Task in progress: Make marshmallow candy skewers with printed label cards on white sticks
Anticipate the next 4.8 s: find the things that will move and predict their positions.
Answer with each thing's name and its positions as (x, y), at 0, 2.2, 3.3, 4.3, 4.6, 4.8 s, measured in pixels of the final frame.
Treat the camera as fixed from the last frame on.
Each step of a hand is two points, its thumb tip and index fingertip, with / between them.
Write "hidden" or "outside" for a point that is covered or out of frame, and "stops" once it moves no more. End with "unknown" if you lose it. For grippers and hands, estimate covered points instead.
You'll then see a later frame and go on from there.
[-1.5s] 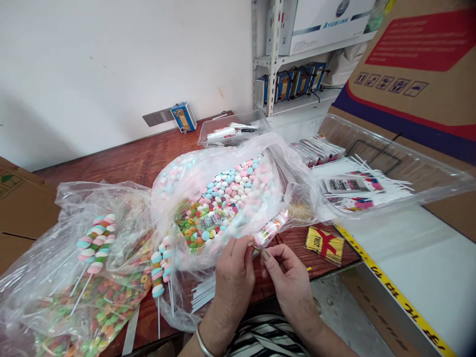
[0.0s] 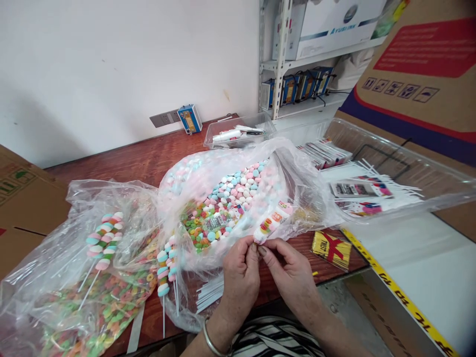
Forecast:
clear printed candy wrapper: (220, 220) (220, 220) (221, 231) (230, 244) (229, 248) (230, 251)
right hand: (262, 247)/(259, 250) (221, 235)/(221, 238) (236, 222)/(238, 221) (261, 238)/(252, 246) (248, 252)/(241, 252) (247, 248)/(238, 251)

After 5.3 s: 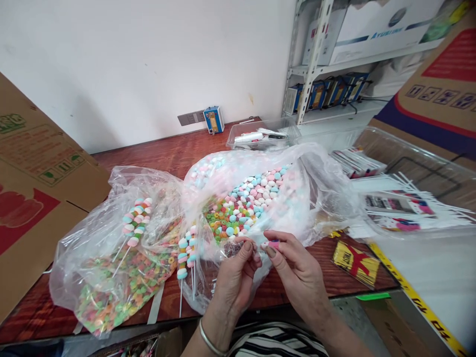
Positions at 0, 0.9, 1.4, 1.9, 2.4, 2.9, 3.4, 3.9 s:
clear printed candy wrapper: (251, 247) (244, 248) (238, 249) (234, 251) (122, 305) (58, 347) (65, 338) (87, 322)
left hand: (250, 242)/(248, 241) (242, 243)/(241, 240) (237, 242)/(236, 242) (232, 242)/(231, 245) (106, 288)/(118, 291) (36, 340)/(42, 341) (40, 332)/(51, 330) (53, 320)/(69, 318)
right hand: (270, 250)/(261, 250) (256, 260)/(250, 254) (256, 268)/(249, 258) (251, 270)/(245, 258) (167, 245)/(162, 248) (114, 267)/(119, 267) (131, 236)/(138, 229) (125, 227)/(131, 221)

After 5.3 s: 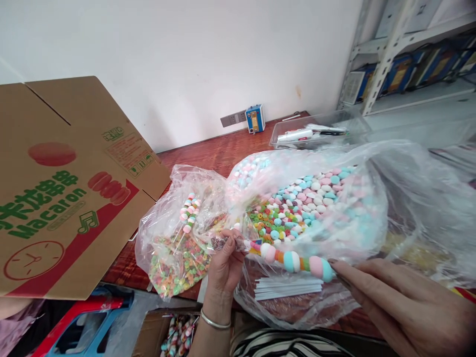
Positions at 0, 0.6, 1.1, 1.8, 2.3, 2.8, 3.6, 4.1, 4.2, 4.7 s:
clear printed candy wrapper: (234, 241) (244, 253) (242, 235) (248, 231) (251, 233) (256, 231) (252, 229) (261, 230) (262, 229) (265, 233)
pastel marshmallow and gummy skewer: (292, 261) (296, 270) (282, 259) (277, 262) (281, 257) (282, 251) stops
left hand: (233, 238)/(231, 239) (241, 246)/(241, 249) (245, 225)/(245, 223) (249, 218)/(253, 224) (259, 220)/(258, 226) (266, 221)/(268, 231) (259, 217)/(261, 213) (265, 218)/(275, 221) (265, 218)/(278, 223) (267, 218)/(277, 228)
right hand: (360, 293)/(330, 268) (359, 297)/(334, 278) (335, 303)/(316, 282) (310, 294)/(304, 314) (310, 296)/(310, 308) (310, 288)/(307, 293) (308, 278)/(312, 298) (310, 277)/(310, 297) (311, 272)/(309, 294) (307, 280)/(310, 298)

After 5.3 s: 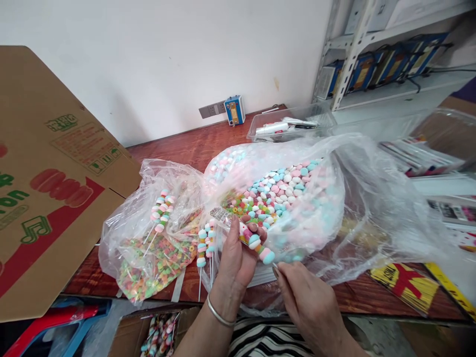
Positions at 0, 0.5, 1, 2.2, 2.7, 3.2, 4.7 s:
clear printed candy wrapper: (230, 222) (234, 220) (231, 219) (240, 219) (241, 219) (234, 218) (241, 223)
pastel marshmallow and gummy skewer: (254, 241) (255, 242) (258, 236) (259, 240) (261, 242) (257, 240) (250, 231)
left hand: (236, 214)/(246, 218) (240, 214)/(255, 224) (247, 223)/(245, 214) (241, 215)/(249, 213) (243, 214)/(249, 215) (244, 212)/(248, 208) (246, 214)/(252, 212)
right hand: (280, 274)/(274, 269) (278, 263)/(278, 283) (287, 261)/(278, 271) (287, 277)/(280, 262) (287, 276)/(274, 263) (280, 270)/(271, 276) (277, 271)/(269, 268)

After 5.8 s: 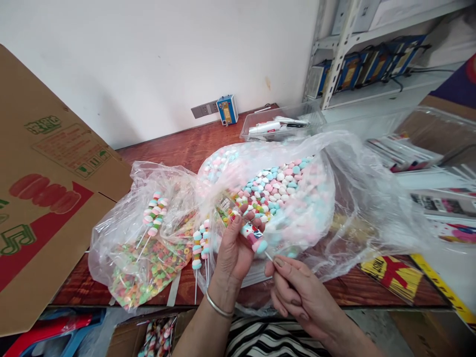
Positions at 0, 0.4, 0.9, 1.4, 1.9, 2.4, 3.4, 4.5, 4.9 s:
clear printed candy wrapper: (237, 218) (237, 218) (235, 217) (239, 219) (238, 222) (236, 218) (240, 214) (251, 213) (257, 209)
pastel marshmallow and gummy skewer: (246, 229) (246, 232) (246, 233) (250, 233) (248, 237) (240, 225) (246, 221) (254, 217) (259, 212)
left hand: (239, 214)/(244, 207) (247, 213)/(251, 216) (242, 216)/(249, 217) (246, 218)/(256, 224) (236, 210)/(248, 211) (248, 219)/(259, 218) (260, 219)/(264, 219) (267, 227)/(271, 224) (265, 238)/(267, 233)
right hand: (274, 256)/(269, 274) (271, 263)/(268, 276) (271, 264)/(269, 276) (273, 265)/(269, 277) (270, 268)/(262, 274) (270, 266)/(266, 279) (274, 266)/(271, 273) (280, 260)/(275, 263) (282, 257)/(275, 260)

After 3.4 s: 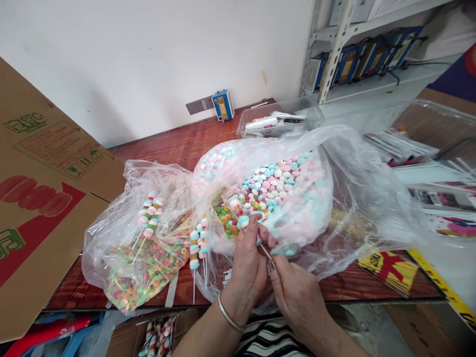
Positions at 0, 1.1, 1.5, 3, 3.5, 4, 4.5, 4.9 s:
clear printed candy wrapper: (237, 213) (248, 212) (255, 208) (248, 209) (246, 218) (245, 215) (259, 205) (263, 206)
pastel marshmallow and gummy skewer: (243, 220) (251, 216) (257, 211) (250, 215) (249, 222) (248, 220) (259, 207) (264, 208)
left hand: (257, 218)/(262, 218) (265, 226)/(269, 223) (263, 237)/(265, 232) (267, 225)/(274, 231) (237, 206)/(250, 207) (238, 203)/(251, 202) (275, 237)/(269, 225) (267, 235)/(272, 226)
right hand: (273, 266)/(269, 272) (279, 259)/(274, 262) (280, 256)/(274, 259) (274, 260)/(267, 256) (272, 270)/(264, 261) (274, 267)/(266, 259) (282, 250)/(279, 250) (280, 251)/(277, 245)

